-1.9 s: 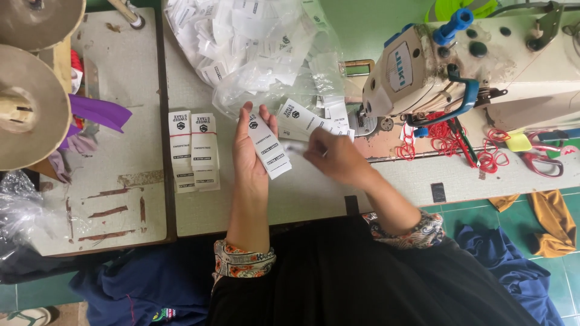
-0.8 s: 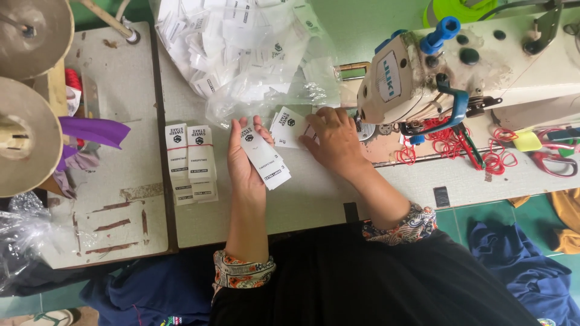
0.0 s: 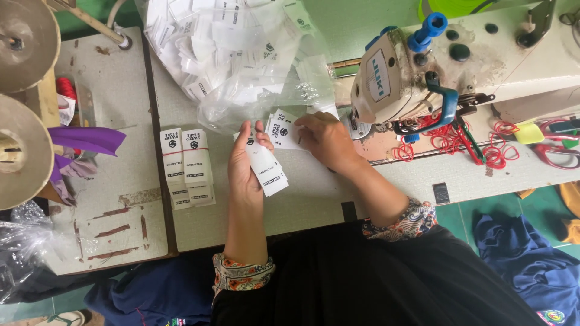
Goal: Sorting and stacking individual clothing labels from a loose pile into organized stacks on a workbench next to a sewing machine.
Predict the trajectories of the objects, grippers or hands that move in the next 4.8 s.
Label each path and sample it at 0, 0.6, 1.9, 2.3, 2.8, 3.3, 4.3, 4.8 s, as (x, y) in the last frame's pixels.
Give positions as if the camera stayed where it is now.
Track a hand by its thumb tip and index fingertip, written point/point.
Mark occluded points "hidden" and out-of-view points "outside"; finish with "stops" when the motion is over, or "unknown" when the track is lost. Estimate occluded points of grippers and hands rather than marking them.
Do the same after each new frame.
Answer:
white printed clothing label: hidden hidden (286, 137) (287, 138) (264, 148) (266, 161) hidden hidden
white printed clothing label: hidden hidden hidden hidden hidden (299, 132) (290, 139) (268, 153)
left hand: (247, 125)/(250, 124) (247, 125)/(249, 124) (237, 127)/(243, 122) (235, 127)/(245, 127) (227, 126)/(248, 121) (233, 126)/(249, 123) (237, 126)/(247, 122) (228, 126)/(254, 118)
right hand: (303, 131)/(296, 125) (294, 140)/(296, 127) (301, 135)/(300, 125) (302, 135)/(300, 131) (285, 161)/(267, 144) (284, 169)/(271, 149) (298, 134)/(297, 131) (278, 158)/(269, 146)

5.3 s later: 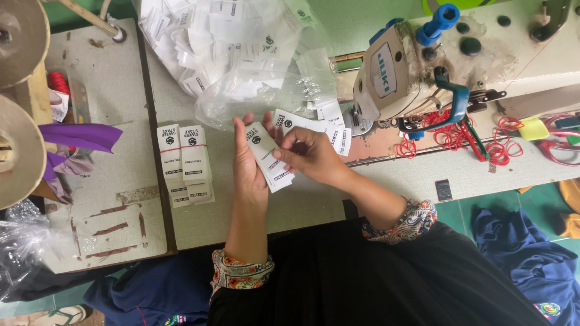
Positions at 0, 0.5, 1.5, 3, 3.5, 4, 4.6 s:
white printed clothing label: (266, 151) (255, 152) (254, 153) (256, 154) (256, 154) (260, 155) hidden
white printed clothing label: hidden hidden hidden (297, 132) (296, 131) (294, 131) (265, 152)
left hand: (232, 121)/(252, 116) (229, 127)/(238, 121) (233, 126)/(239, 122) (233, 126)/(240, 121) (233, 126)/(240, 121) (243, 124)/(248, 119) (230, 118)/(248, 116)
right hand: (274, 159)/(280, 155) (303, 140)/(303, 117) (300, 137)/(300, 122) (326, 150)/(329, 142) (327, 145)/(325, 142) (324, 135)/(312, 127) (291, 179)/(279, 164)

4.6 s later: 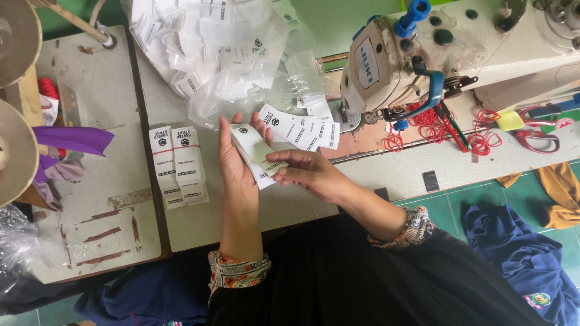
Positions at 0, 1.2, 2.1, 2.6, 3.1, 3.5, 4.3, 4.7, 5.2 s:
white printed clothing label: (290, 128) (279, 125) (254, 155) (249, 154) (250, 155) (253, 154) hidden hidden hidden
white printed clothing label: hidden hidden (283, 123) (282, 126) (283, 124) (273, 143) (251, 155) stops
white printed clothing label: hidden hidden hidden hidden hidden hidden (281, 127) (280, 126) (274, 138)
right hand: (284, 174)/(272, 161) (310, 143)/(293, 130) (284, 155)/(277, 143) (304, 137)/(305, 131) (305, 136)/(303, 128) (282, 155)/(271, 142) (305, 125)/(305, 122) (292, 133)/(300, 130) (270, 138)/(271, 105)

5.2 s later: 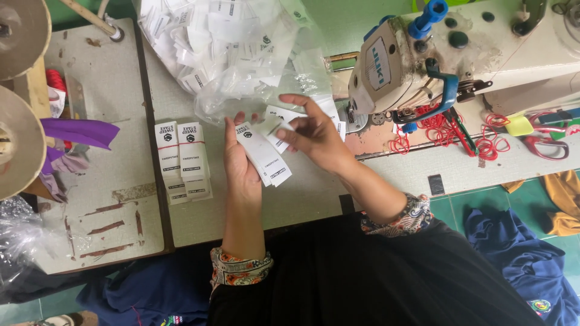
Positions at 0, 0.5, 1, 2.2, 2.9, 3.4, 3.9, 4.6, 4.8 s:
white printed clothing label: (282, 136) (260, 151) (258, 151) (258, 150) hidden hidden hidden hidden hidden
white printed clothing label: hidden (284, 122) (290, 125) (282, 121) (250, 142) (257, 151) stops
left hand: (226, 116)/(243, 112) (233, 118)/(240, 115) (229, 119)/(239, 117) (231, 117)/(241, 117) (204, 122)/(235, 113) (232, 120)/(237, 114) stops
right hand: (278, 136)/(280, 103) (296, 124)/(297, 120) (309, 130)/(316, 117) (297, 130)/(292, 124) (274, 164)/(262, 144) (326, 136)/(330, 125) (330, 146)/(328, 118) (321, 144)/(313, 134) (311, 149)/(313, 134)

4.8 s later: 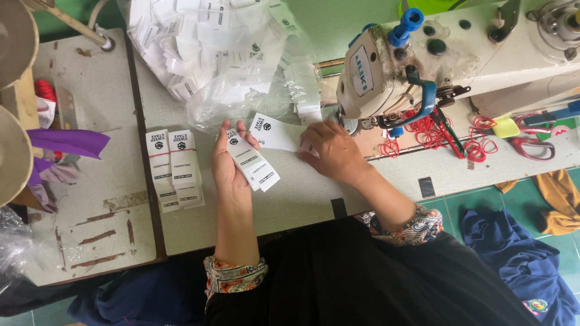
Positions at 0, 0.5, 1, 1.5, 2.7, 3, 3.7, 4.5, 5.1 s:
white printed clothing label: (277, 134) (275, 135) (279, 136) (279, 137) (251, 148) (251, 161) (251, 149) (241, 153) (243, 154)
white printed clothing label: hidden hidden hidden hidden (292, 136) (292, 136) (292, 136) (271, 136) (256, 133)
left hand: (222, 128)/(229, 122) (225, 129)/(232, 123) (228, 132)/(236, 124) (230, 132)/(241, 123) (222, 136)/(231, 124) (224, 134)/(226, 127) (234, 132)/(247, 117) (205, 136)/(231, 124) (209, 132)/(237, 116)
right hand: (303, 154)/(305, 139) (299, 150)/(302, 138) (307, 140)/(314, 145) (303, 141)/(310, 142) (270, 168)/(267, 168) (261, 196)/(261, 165) (277, 164)/(266, 146) (284, 142)/(279, 130) (265, 136)/(255, 126)

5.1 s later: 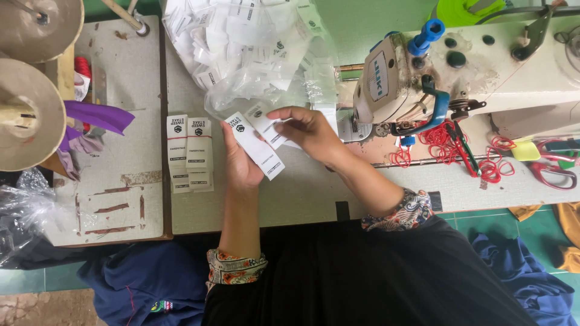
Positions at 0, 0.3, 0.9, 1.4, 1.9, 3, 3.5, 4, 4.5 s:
stack of white clothing labels: (254, 146) (259, 151) (254, 154) (254, 153) (260, 157) (262, 159) stops
white printed clothing label: (267, 126) (251, 138) (246, 146) (248, 146) (253, 144) (256, 146) stops
white printed clothing label: hidden hidden (296, 130) (284, 131) (283, 128) (279, 129) (279, 132) stops
left hand: (224, 121)/(252, 108) (237, 121)/(259, 115) (232, 123)/(235, 109) (223, 125)/(229, 114) (243, 124)/(248, 116) (249, 127)/(250, 116) (254, 127)/(251, 116) (271, 130)/(258, 119) (271, 130)/(260, 119)
right hand: (276, 129)/(267, 119) (263, 142)/(258, 132) (263, 156)/(263, 149) (295, 143)/(294, 124) (295, 139)/(294, 128) (287, 134)/(289, 120) (293, 127)/(289, 124) (286, 126)/(283, 120) (284, 133)/(280, 118)

